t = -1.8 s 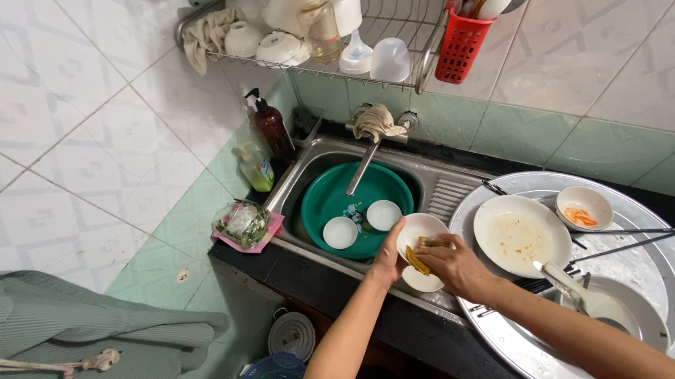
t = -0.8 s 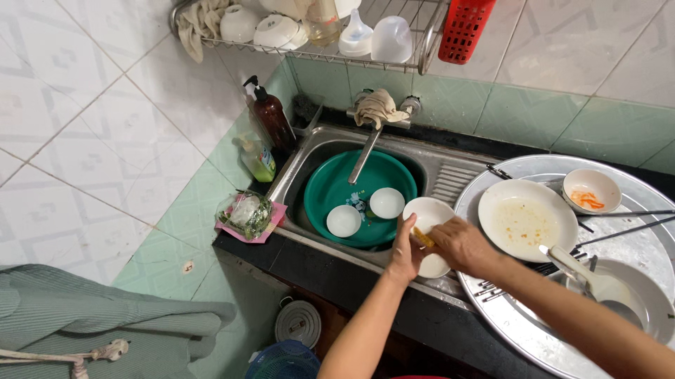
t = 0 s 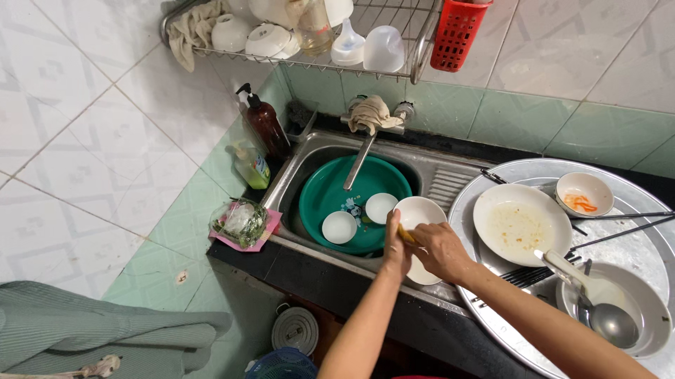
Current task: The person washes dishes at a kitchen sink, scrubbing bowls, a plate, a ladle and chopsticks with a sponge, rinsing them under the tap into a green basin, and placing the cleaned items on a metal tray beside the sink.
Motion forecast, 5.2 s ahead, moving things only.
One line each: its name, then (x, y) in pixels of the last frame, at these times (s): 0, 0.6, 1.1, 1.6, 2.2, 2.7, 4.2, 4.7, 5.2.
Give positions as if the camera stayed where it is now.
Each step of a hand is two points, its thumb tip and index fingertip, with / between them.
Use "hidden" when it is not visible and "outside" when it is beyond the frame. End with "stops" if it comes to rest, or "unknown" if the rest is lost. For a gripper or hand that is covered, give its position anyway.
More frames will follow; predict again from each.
small white bowl: (419, 217) (428, 216) (421, 215) (419, 224) (431, 221) (428, 229) (416, 229) (424, 233) (429, 216)
yellow-brown sponge: (407, 235) (414, 231) (417, 235) (415, 246) (429, 237) (434, 236) (402, 248) (416, 264) (442, 225)
left hand: (392, 211)/(407, 207) (403, 212)/(411, 207) (406, 218)/(409, 206) (398, 210)/(418, 213) (417, 223)/(415, 209) (411, 206)/(434, 216) (413, 214)/(412, 213) (440, 235)/(425, 214) (419, 214)/(427, 205)
right hand: (415, 253)/(410, 240) (415, 246)/(417, 236) (426, 245)/(430, 236) (435, 263)/(412, 242) (429, 248)/(431, 241) (452, 247)/(436, 237) (398, 259)/(400, 247) (400, 273)/(408, 257) (444, 246)/(436, 239)

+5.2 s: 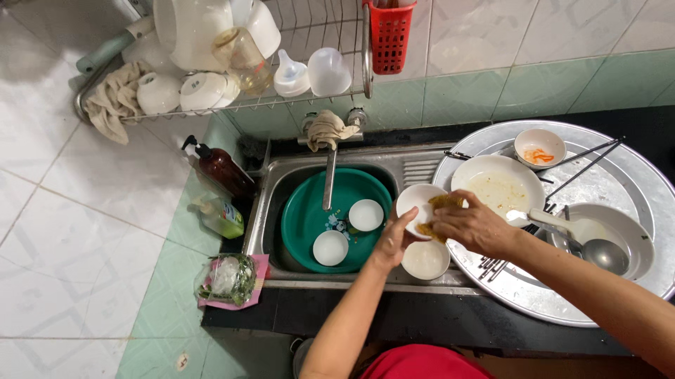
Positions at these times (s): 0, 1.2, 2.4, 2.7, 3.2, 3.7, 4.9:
yellow-brown sponge: (437, 213) (428, 222) (419, 218) (425, 228) (429, 226) (440, 224) (424, 238)
left hand: (413, 210)/(415, 197) (403, 197)/(412, 195) (400, 206)/(399, 198) (399, 203)/(408, 202) (405, 205)/(410, 202) (415, 199)/(419, 196) (410, 206)/(405, 201)
right hand: (445, 233)/(436, 228) (438, 231)/(426, 224) (424, 234)/(421, 226) (440, 243)/(424, 232) (430, 239)/(427, 229) (454, 234)/(444, 227) (428, 253)/(422, 240)

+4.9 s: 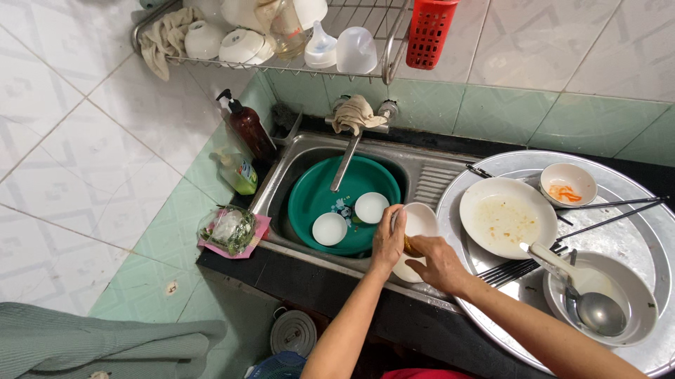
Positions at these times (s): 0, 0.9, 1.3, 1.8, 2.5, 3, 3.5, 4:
small white bowl: (418, 224) (412, 242) (408, 226) (406, 242) (398, 213) (412, 236) (404, 230) (355, 221)
yellow-brown sponge: (409, 246) (409, 250) (402, 246) (404, 238) (412, 221) (409, 197) (405, 212) (401, 225)
left hand: (403, 212)/(402, 206) (399, 220)/(402, 221) (393, 222)/(391, 212) (392, 214)/(400, 218) (375, 199)/(386, 202) (415, 231)/(414, 236) (384, 206)/(382, 204) (337, 218)/(336, 208)
right hand: (409, 262)/(407, 248) (429, 273)/(405, 251) (398, 253)/(399, 242) (424, 257)/(403, 236) (424, 233)/(421, 215) (408, 210)/(416, 192) (423, 216)/(399, 211) (408, 222)/(408, 219)

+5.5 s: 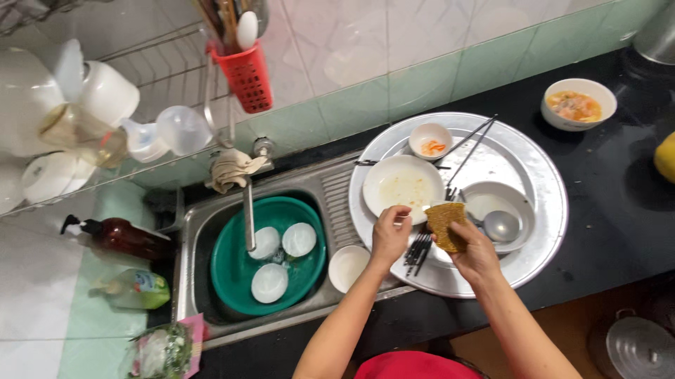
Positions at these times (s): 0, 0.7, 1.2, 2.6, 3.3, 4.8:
yellow-brown sponge: (446, 225) (502, 187) (464, 244) (494, 201) (512, 211) hidden
small white bowl of soapy water: (350, 268) (350, 268) (356, 263) (487, 228) (520, 213) (520, 213)
large round metal tray: (458, 204) (458, 204) (461, 196) (464, 192) (471, 188) (471, 188)
metal ladle with white handle: (480, 222) (480, 222) (480, 222) (480, 222) (480, 222) (468, 192)
white plastic rice paddle: (467, 201) (467, 201) (467, 201) (467, 201) (467, 201) (488, 160)
left hand: (409, 219)/(409, 211) (385, 227)/(380, 218) (340, 256)/(332, 245) (459, 229)/(453, 217) (487, 205)/(477, 194) (485, 213)/(489, 199)
right hand: (456, 223)/(448, 214) (498, 202)/(504, 180) (480, 244)/(471, 234) (508, 194)/(500, 191) (523, 212)/(512, 206) (472, 162)/(464, 158)

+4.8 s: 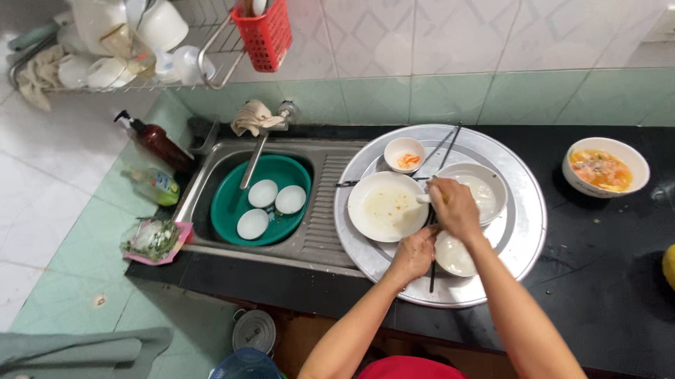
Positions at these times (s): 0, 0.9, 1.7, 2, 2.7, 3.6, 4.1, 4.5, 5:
yellow-brown sponge: hidden (386, 198) (383, 197) (382, 196) (386, 185) (394, 158) (398, 175) (407, 164) (418, 149)
metal ladle with white handle: (431, 218) (385, 200) (375, 216) (370, 209) (376, 193) (373, 194) (371, 196) (378, 203) (406, 179)
left hand: (429, 242)/(441, 231) (384, 219)/(390, 216) (369, 225)/(368, 227) (358, 220)/(360, 223) (373, 214)/(378, 222) (368, 213)/(374, 217) (362, 214)/(365, 218) (364, 214)/(369, 215) (407, 198)/(413, 202)
right hand: (433, 189)/(433, 184) (380, 193)/(383, 184) (387, 207)/(390, 207) (385, 195)/(386, 192) (379, 173)/(377, 173) (387, 151)/(394, 145) (388, 172)/(395, 167) (395, 193)/(391, 188) (414, 136)/(412, 137)

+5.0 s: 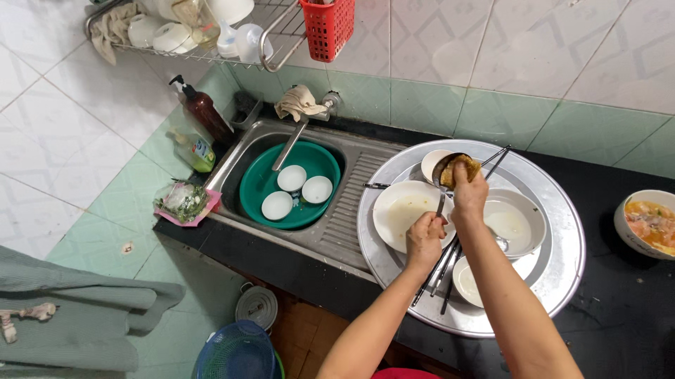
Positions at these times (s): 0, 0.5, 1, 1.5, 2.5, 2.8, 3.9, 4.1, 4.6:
yellow-brown sponge: (461, 171) (445, 178) (399, 181) (429, 195) (383, 180) (376, 198) (484, 282) (470, 278) (462, 289)
metal ladle with white handle: (442, 200) (434, 173) (400, 182) (401, 185) (294, 181) (287, 187) (301, 183) stops
white plate: (411, 216) (411, 216) (411, 216) (411, 216) (411, 216) (411, 216) (406, 225) (402, 223) (396, 209)
left hand: (438, 219)/(443, 224) (409, 202)/(396, 169) (384, 185)/(388, 178) (365, 178)/(372, 167) (284, 197)/(284, 197) (283, 189)/(280, 199) (375, 218)/(375, 201) (377, 209)/(372, 192) (377, 207)/(376, 185)
right hand: (459, 157)/(457, 156) (437, 180)/(444, 177) (408, 188)/(404, 174) (436, 193)/(432, 190) (376, 178)/(379, 178) (373, 192)/(377, 185) (482, 288)/(493, 277) (471, 288)/(481, 276) (463, 294)/(473, 291)

